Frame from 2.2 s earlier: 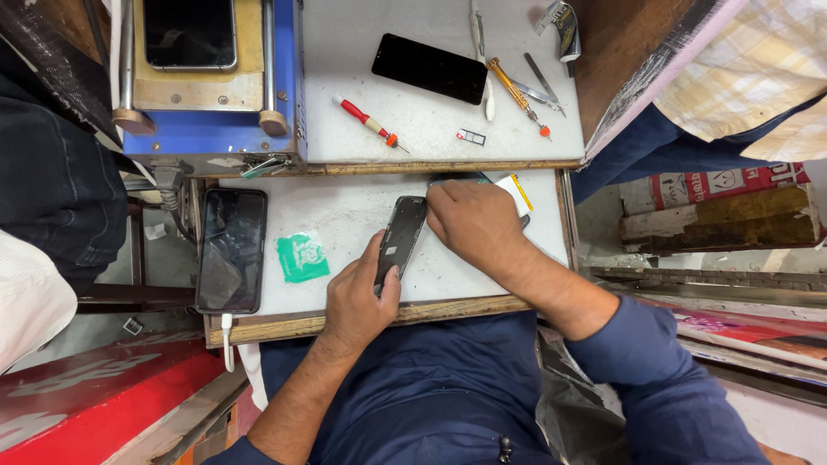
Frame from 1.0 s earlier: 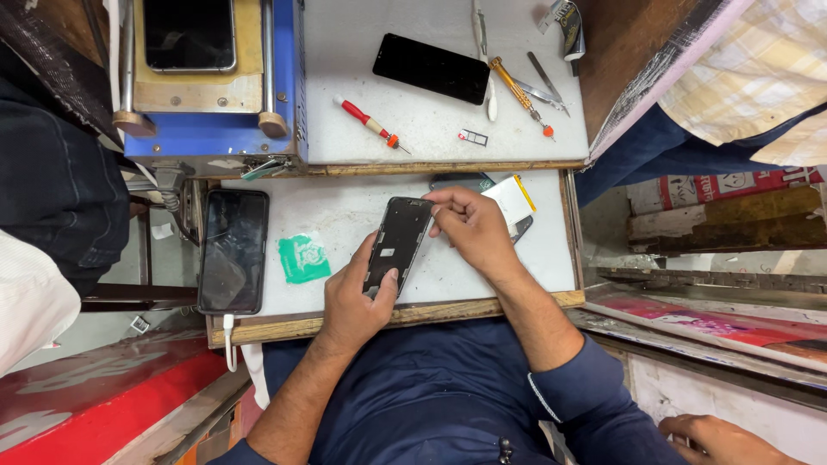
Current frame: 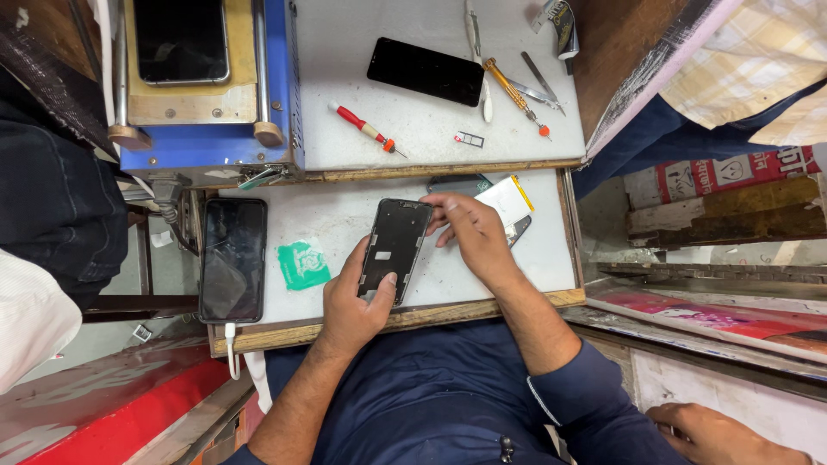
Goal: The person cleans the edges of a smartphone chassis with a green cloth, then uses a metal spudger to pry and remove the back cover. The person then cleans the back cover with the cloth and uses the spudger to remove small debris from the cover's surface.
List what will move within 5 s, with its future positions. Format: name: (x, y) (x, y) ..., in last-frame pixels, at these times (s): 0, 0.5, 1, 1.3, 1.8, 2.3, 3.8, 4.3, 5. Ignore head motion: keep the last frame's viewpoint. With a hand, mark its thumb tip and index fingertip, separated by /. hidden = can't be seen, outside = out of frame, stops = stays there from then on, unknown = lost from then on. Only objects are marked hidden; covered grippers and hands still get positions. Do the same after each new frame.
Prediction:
black phone chassis: (395, 245) (417, 245) (406, 245) (398, 248) (392, 236) (393, 237) (385, 238) stops
left hand: (390, 277)/(371, 234) (403, 284)/(395, 242) (398, 282)/(383, 237) (395, 282)/(376, 239) (391, 264)/(369, 226) (392, 266)/(370, 228) (387, 265)/(367, 227) stops
right hand: (445, 205)/(424, 202) (444, 215)/(451, 218) (438, 227)/(443, 231) (448, 221)/(452, 222) (415, 249)/(411, 260) (415, 254)/(408, 258) (409, 255)/(400, 253) (407, 264)/(393, 254) (408, 260)/(396, 261)

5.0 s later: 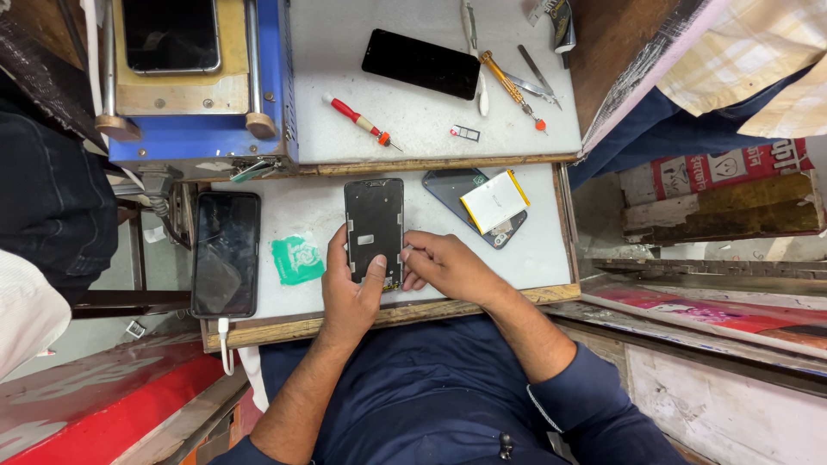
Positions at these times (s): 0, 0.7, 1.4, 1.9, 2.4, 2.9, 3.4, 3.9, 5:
black phone chassis: (375, 231) (373, 231) (371, 232) (369, 231) (367, 230) (367, 229) (368, 231) (360, 232) (394, 229)
right hand: (403, 255)/(391, 256) (404, 267)/(392, 256) (401, 272)/(387, 264) (403, 274)/(386, 258) (402, 273)/(385, 257) (403, 271)/(385, 255) (402, 279)/(386, 261) (399, 276)/(395, 277) (401, 266)/(401, 266)

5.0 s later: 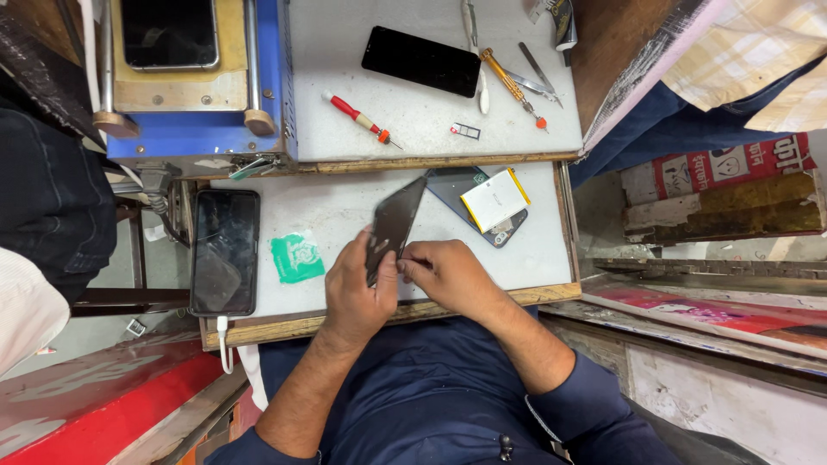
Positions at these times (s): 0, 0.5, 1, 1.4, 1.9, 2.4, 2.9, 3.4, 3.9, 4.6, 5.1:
black phone chassis: (393, 227) (373, 217) (348, 209) (434, 251) (420, 232) (441, 195) (503, 201) (503, 201) (518, 192) stops
smartphone with ring-patterned back: (171, 31) (171, 31) (171, 31) (171, 31) (171, 31) (171, 31) (171, 31) outside (175, 2) (408, 223) (423, 225)
left hand: (390, 255)/(368, 227) (376, 242)/(346, 217) (369, 245)/(329, 213) (401, 267)/(406, 256) (391, 250)/(385, 241) (432, 216)/(419, 170) (439, 190)/(430, 156) (232, 55)/(181, 14) (203, 44)/(174, 20) (366, 233)/(373, 224) (383, 250)/(379, 250)
right hand: (401, 264)/(401, 265) (403, 257)/(405, 256) (397, 269)/(394, 269) (407, 256)/(407, 257) (404, 264)/(403, 270) (385, 325)/(397, 318) (430, 268)/(425, 249) (447, 264)/(445, 237) (497, 234)/(500, 194) (449, 215)/(443, 191) (469, 204)/(454, 185)

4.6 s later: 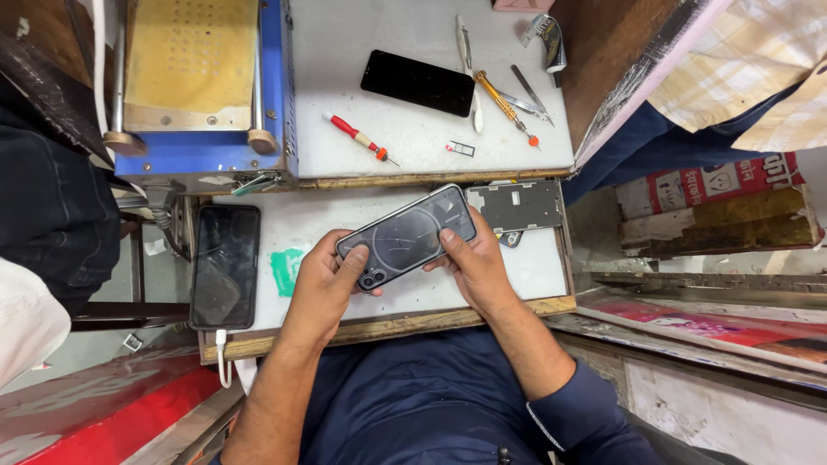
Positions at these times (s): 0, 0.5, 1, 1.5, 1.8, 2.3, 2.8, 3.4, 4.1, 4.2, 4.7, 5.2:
smartphone with ring-patterned back: (406, 236) (424, 240) (411, 270) (391, 264) (400, 253) stops
left hand: (365, 247)/(372, 238) (381, 264)/(378, 264) (357, 277)/(349, 274) (361, 289)/(359, 261) (368, 285)/(362, 264) (369, 287)/(362, 265) (365, 286)/(360, 268) (321, 264)/(318, 251) (385, 273)/(377, 256) (384, 270)/(379, 258) (388, 278)/(387, 260) (390, 293)/(390, 286)
right hand: (446, 229)/(441, 206) (466, 218)/(451, 199) (367, 244)/(350, 220) (406, 307)/(376, 246) (413, 289)/(379, 235) (413, 290)/(389, 245) (398, 292)/(383, 253) (400, 286)/(384, 253) (400, 286)/(387, 252) (409, 286)/(392, 242) (433, 295)/(432, 241) (433, 296)/(426, 247)

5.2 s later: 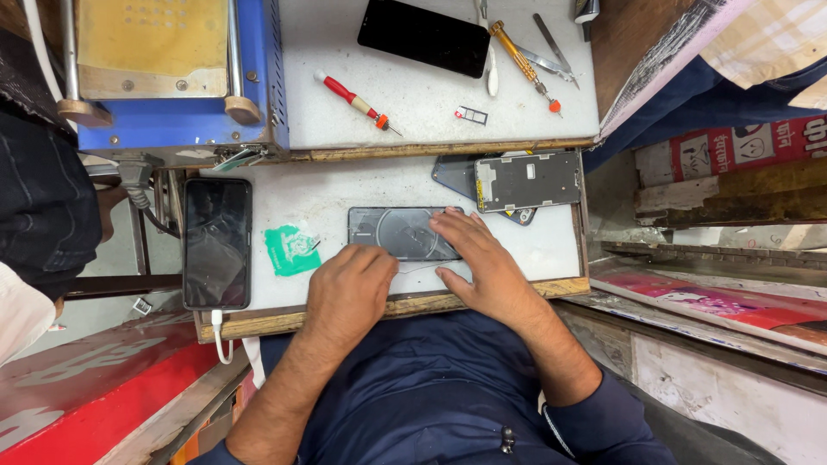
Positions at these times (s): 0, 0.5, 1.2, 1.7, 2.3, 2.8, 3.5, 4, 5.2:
thin black adhesive strip: (413, 267) (361, 263) (277, 256) (286, 221) (286, 221) (286, 221) (286, 221) (286, 221) hidden
left hand: (392, 271)/(392, 264) (384, 284)/(392, 277) (270, 272)/(264, 276) (336, 268)/(334, 247) (345, 256)/(356, 252) (355, 263)/(354, 247) (330, 241)/(317, 234) (284, 244)/(269, 226) (282, 238)/(271, 220)
right hand: (437, 274)/(431, 224) (432, 273)/(422, 241) (440, 270)/(430, 243) (447, 265)/(445, 259) (438, 263)/(439, 259) (437, 267)/(439, 261) (426, 243)/(420, 223) (388, 221)/(383, 210) (386, 222)/(379, 208)

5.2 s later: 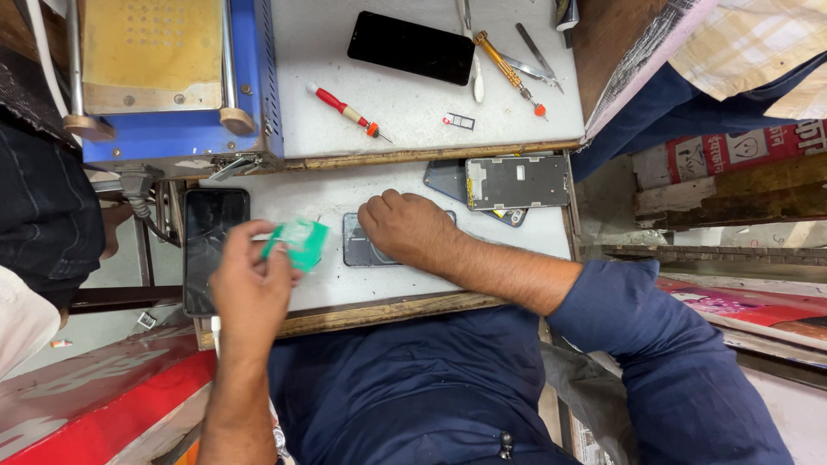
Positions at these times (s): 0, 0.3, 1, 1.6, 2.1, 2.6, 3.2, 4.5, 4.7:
green plastic sheet: (297, 242) (341, 235) (348, 226) (350, 218) (351, 216) (355, 224) (336, 246) (260, 235) (260, 235)
left hand: (281, 246)/(270, 229) (328, 235)/(325, 224) (339, 222)/(333, 213) (350, 205)/(346, 205) (350, 202)/(346, 204) (351, 211)/(343, 213) (330, 236)/(321, 231) (358, 251)/(342, 241) (358, 247)/(343, 249)
right hand: (383, 229)/(376, 214) (388, 218)/(376, 208) (384, 218)/(376, 206) (378, 216)/(383, 208) (381, 216)/(382, 207) (381, 217)/(379, 206) (361, 236)/(361, 224) (373, 232)/(350, 214) (383, 231)/(355, 209)

